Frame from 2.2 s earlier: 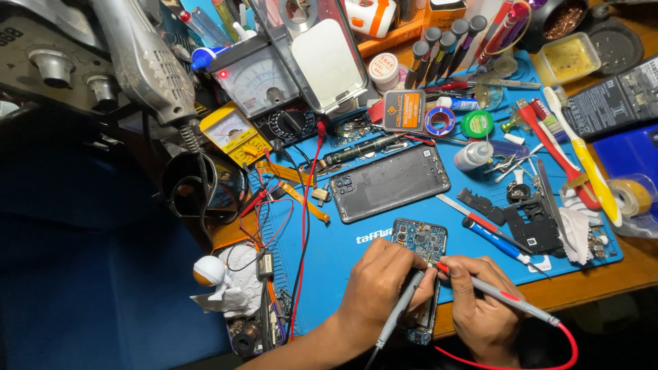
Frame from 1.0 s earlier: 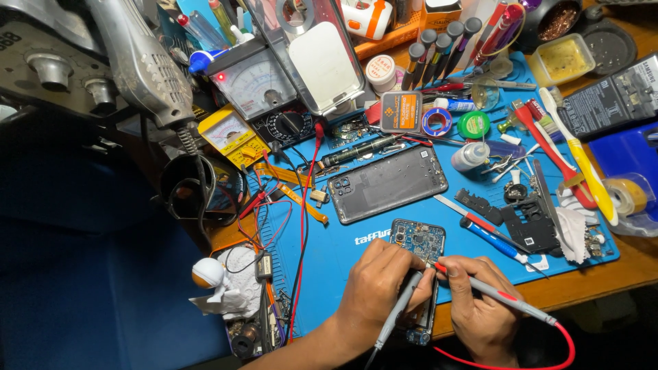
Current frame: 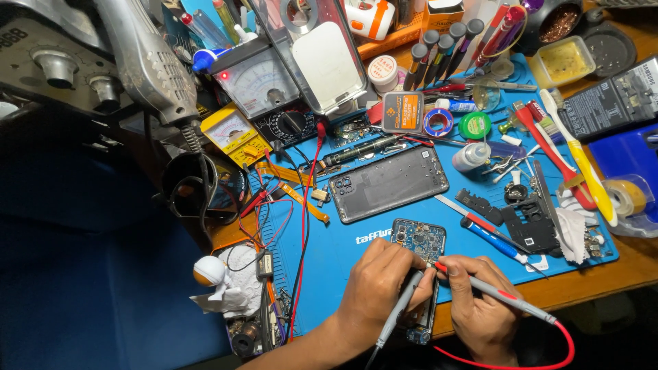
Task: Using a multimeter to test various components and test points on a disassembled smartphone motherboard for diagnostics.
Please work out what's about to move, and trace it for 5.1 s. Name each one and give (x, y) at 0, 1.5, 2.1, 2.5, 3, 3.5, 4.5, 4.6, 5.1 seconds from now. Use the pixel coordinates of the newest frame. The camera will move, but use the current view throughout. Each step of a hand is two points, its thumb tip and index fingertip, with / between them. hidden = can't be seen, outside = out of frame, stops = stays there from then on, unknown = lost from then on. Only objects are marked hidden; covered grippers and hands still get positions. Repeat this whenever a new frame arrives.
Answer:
grey multimeter probe with red tip and red lead: (502, 294) (515, 310) (493, 304) (475, 307) (490, 319) (479, 323) (478, 315) (474, 313) (465, 305)
grey multimeter probe with black lead: (400, 306) (376, 297) (333, 267) (330, 260) (329, 262) (327, 263) (346, 272) (346, 273) (346, 280)
wide orange phone flex cable with green connector: hidden (418, 287) (418, 287) (418, 287) (426, 297) (420, 300) (425, 315) stops
left hand: (433, 268)/(416, 273) (419, 257)/(409, 253) (390, 232)/(383, 232) (384, 227)/(378, 230) (385, 232)/(381, 235) (383, 231)/(379, 234) (390, 240)/(381, 241) (392, 244)/(382, 240) (388, 256)/(378, 250)
right hand: (453, 260)/(443, 261) (474, 268)/(464, 246) (450, 259)/(443, 247) (434, 268)/(434, 244) (446, 286)/(434, 263) (432, 290)/(424, 267) (427, 288)/(431, 274) (420, 286)/(428, 276) (428, 280)/(424, 270)

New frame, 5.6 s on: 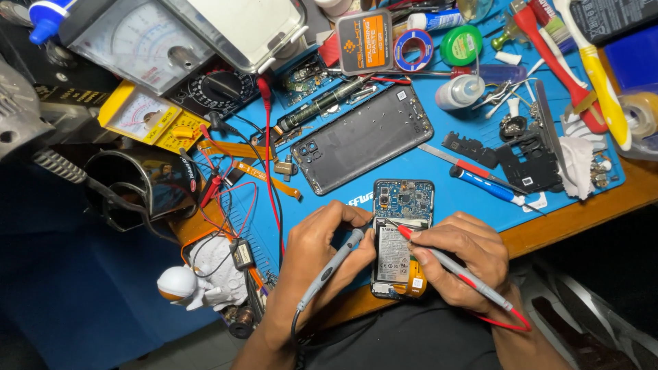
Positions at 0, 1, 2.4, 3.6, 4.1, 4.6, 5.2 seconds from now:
grey multimeter probe with red tip and red lead: (460, 270) (456, 263) (452, 269) (449, 265) stops
wide orange phone flex cable with green connector: (416, 279) (411, 268) (407, 275) (402, 267) stops

